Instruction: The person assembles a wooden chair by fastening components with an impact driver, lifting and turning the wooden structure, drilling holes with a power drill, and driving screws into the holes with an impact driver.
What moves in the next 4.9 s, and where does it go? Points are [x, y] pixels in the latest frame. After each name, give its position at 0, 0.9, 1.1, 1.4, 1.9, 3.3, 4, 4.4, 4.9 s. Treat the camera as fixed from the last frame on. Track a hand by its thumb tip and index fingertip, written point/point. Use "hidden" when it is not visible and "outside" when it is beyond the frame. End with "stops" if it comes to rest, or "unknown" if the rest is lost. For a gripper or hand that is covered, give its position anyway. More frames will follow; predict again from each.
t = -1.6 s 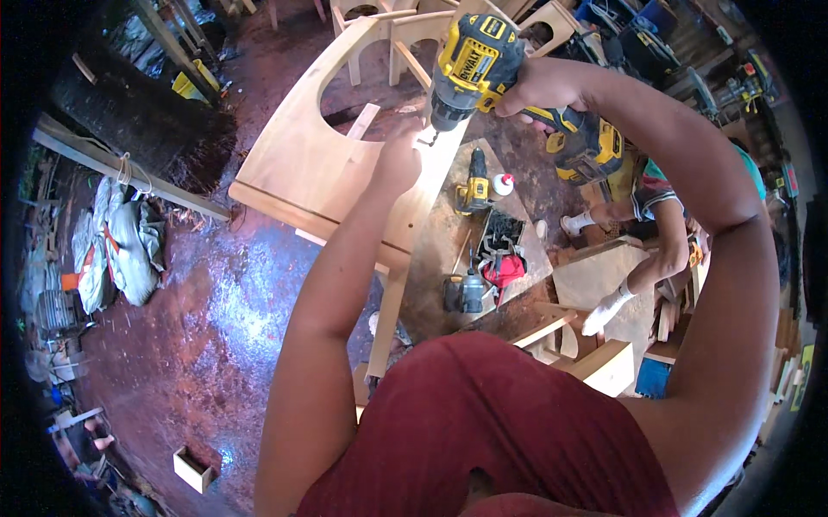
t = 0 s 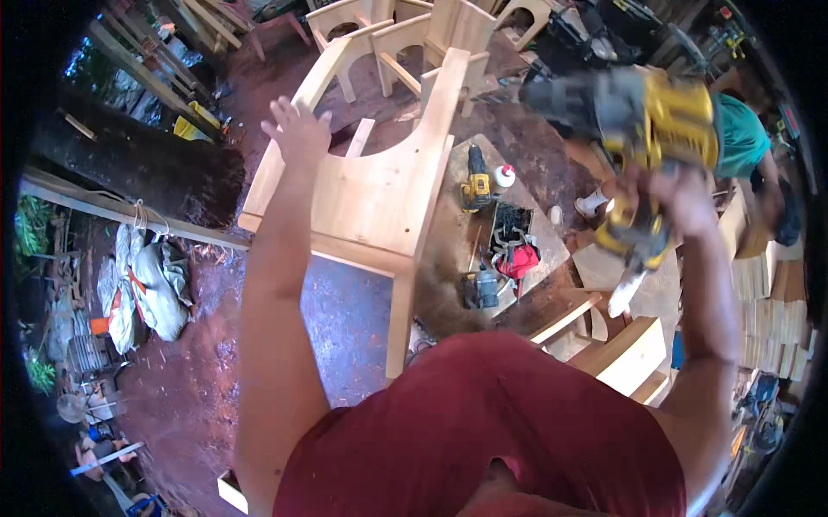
wooden chair: [369, 200] [351, 191] stops
yellow DeWalt power drill: [640, 129] [471, 269] [449, 270] [441, 254] [446, 248] stops
dark grey impact driver: [481, 288] [481, 288] [481, 288] [481, 288] [481, 288] [481, 288] [483, 298] [548, 328] [567, 329]
left hand: [326, 121]/[300, 107] [493, 245]/[458, 213] [467, 257]/[452, 221] [452, 252]/[439, 217] [452, 255]/[440, 220] [484, 276]/[485, 270] [390, 279]/[394, 270] [415, 259]/[424, 251] [360, 235]/[356, 236]
right hand: [630, 162]/[625, 154] [457, 290]/[447, 279] [443, 290]/[437, 280] [505, 235]/[502, 236] [507, 210]/[506, 214] [501, 286]/[494, 274] [486, 296]/[480, 290] [524, 337]/[528, 316] [549, 352]/[547, 322]

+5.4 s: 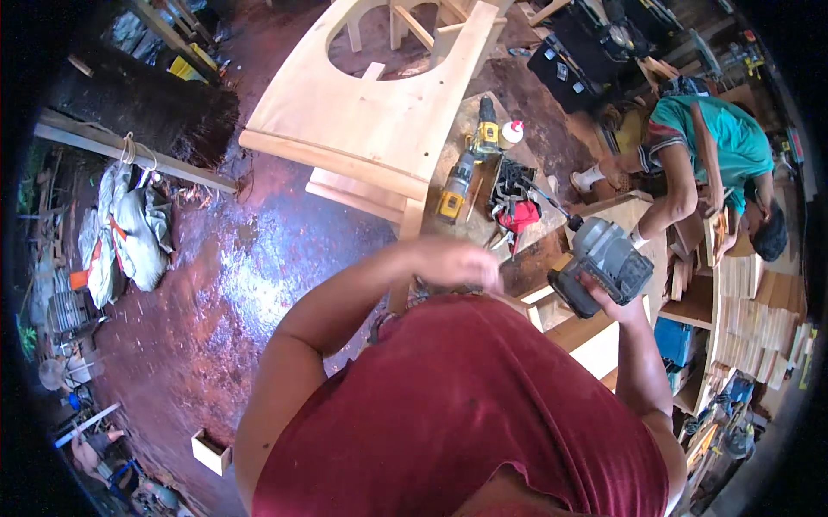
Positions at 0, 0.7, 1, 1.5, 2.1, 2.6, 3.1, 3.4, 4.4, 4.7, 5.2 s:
dark grey impact driver: [605, 262] [583, 223] [584, 216] [532, 112] [469, 94] [460, 92] [463, 93] [461, 96] [466, 88] [461, 97] [453, 107]
black screw: hidden [467, 178] [465, 174] [442, 138] [435, 145] [434, 146] [435, 148] [435, 149] hidden hidden hidden
left hand: [489, 276]/[483, 282] [460, 174]/[461, 170] [454, 173]/[457, 171] [432, 141]/[440, 135] [425, 146]/[430, 142] [423, 149]/[427, 145] [422, 149]/[429, 145] [424, 152]/[430, 147] [494, 101]/[479, 60] [468, 83]/[469, 65] [455, 93]/[459, 81]
right hand: [586, 287]/[589, 260] [571, 260]/[562, 227] [573, 252]/[566, 220] [544, 155]/[538, 141] [496, 130]/[501, 126] [492, 129]/[493, 124] [490, 129]/[506, 133] [495, 132]/[494, 127] [491, 134]/[499, 129] [474, 138]/[491, 140] [477, 151]/[494, 152]

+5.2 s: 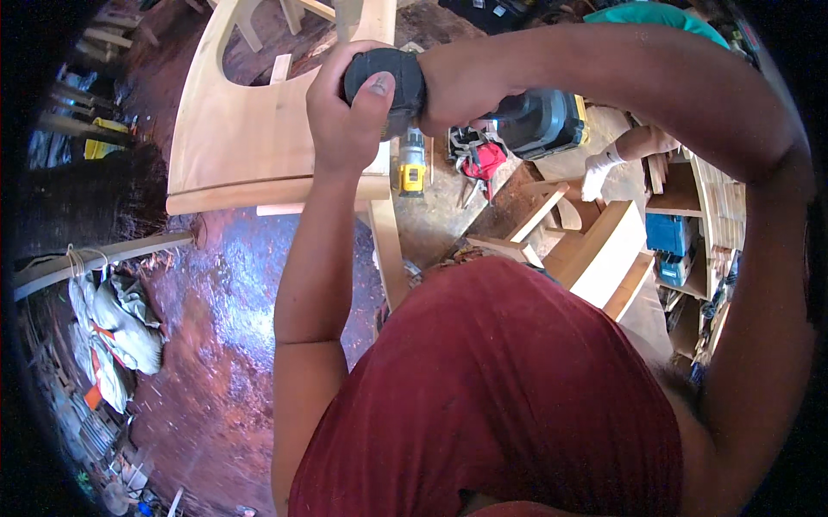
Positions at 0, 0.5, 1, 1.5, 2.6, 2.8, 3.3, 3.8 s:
dark grey impact driver: [388, 88] [384, 95] [378, 94] [369, 96] [565, 208] [576, 223] [574, 223] [572, 205]
left hand: [385, 70]/[384, 52] [381, 80]/[380, 53] [373, 80]/[374, 54] [346, 79]/[357, 48] [449, 127]/[446, 130] [458, 130]/[455, 129] [455, 126]/[453, 130] [482, 115]/[482, 114]
right hand: [432, 128]/[452, 122] [424, 129]/[439, 124] [420, 128]/[430, 120] [419, 124]/[429, 117] [555, 217]/[555, 209] [561, 231]/[561, 229] [561, 232]/[560, 228] [559, 214]/[559, 206]

